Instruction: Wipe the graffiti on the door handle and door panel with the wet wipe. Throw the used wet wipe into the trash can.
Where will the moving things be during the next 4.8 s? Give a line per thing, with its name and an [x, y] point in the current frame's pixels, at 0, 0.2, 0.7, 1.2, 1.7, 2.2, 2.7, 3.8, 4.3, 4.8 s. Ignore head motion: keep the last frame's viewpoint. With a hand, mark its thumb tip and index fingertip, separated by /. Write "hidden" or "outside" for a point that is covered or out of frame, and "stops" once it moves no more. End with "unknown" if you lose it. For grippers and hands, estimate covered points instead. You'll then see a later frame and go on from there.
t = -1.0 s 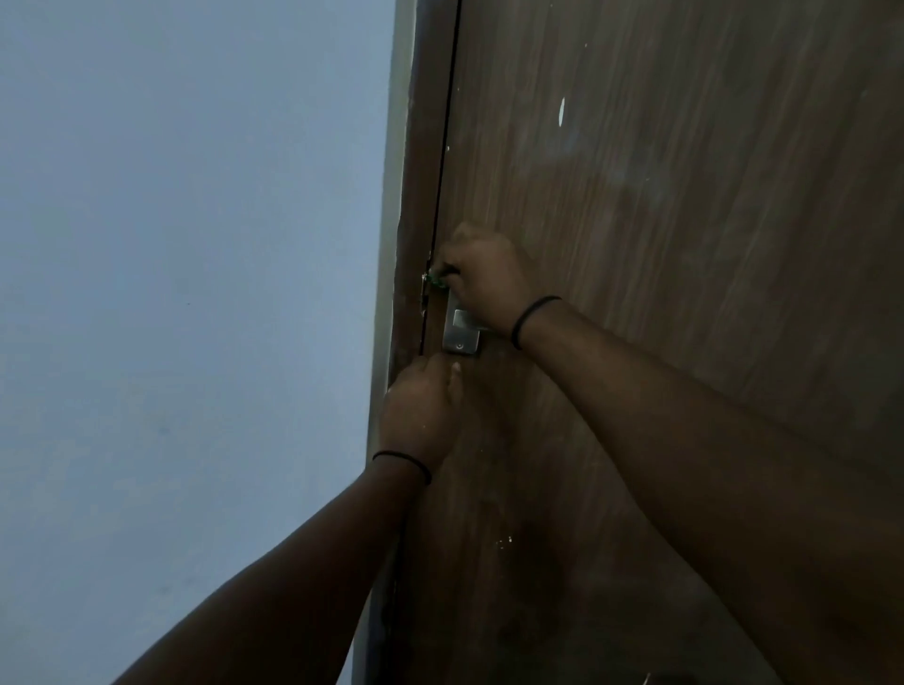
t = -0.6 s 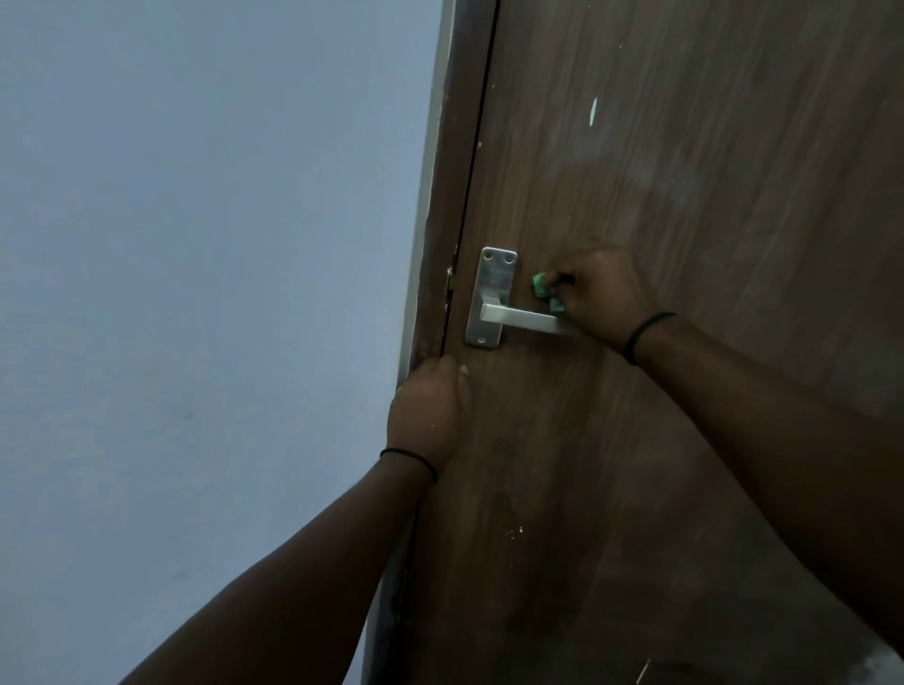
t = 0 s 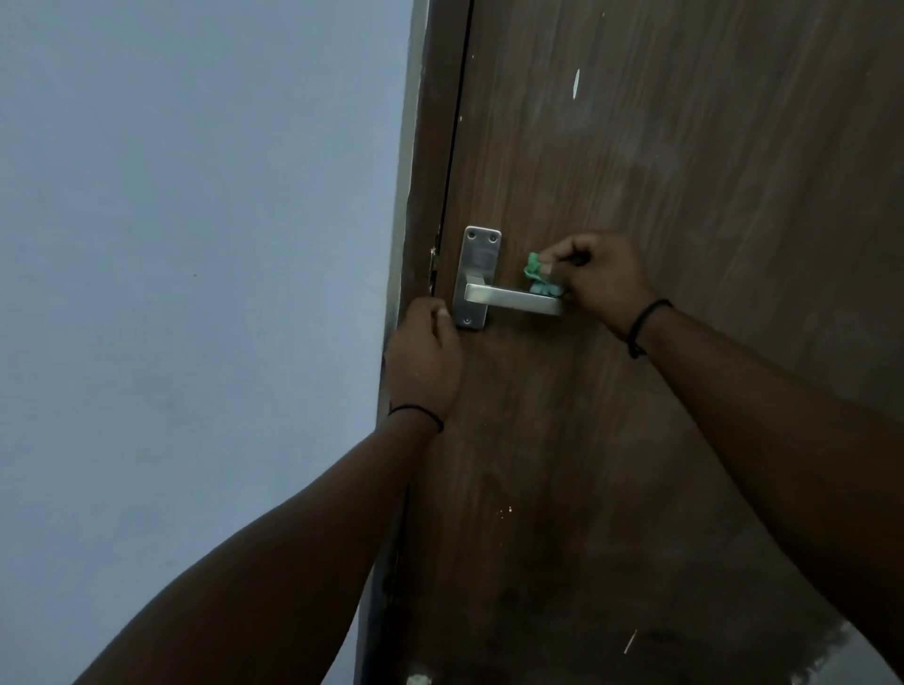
crumpled green wet wipe: [540, 277] [450, 285] [503, 346] [570, 361] [630, 291] [754, 15] outside outside outside outside
left hand: [438, 308]/[444, 309] [431, 283]/[444, 292] [428, 336]/[435, 334] [493, 372]/[477, 336] [576, 321]/[568, 242] [663, 40]/outside outside outside outside outside
right hand: [544, 270]/[541, 263] [461, 276]/[451, 273] [517, 354]/[512, 352] [585, 367]/[581, 366] [615, 318]/[610, 269] [752, 66]/outside outside outside outside outside

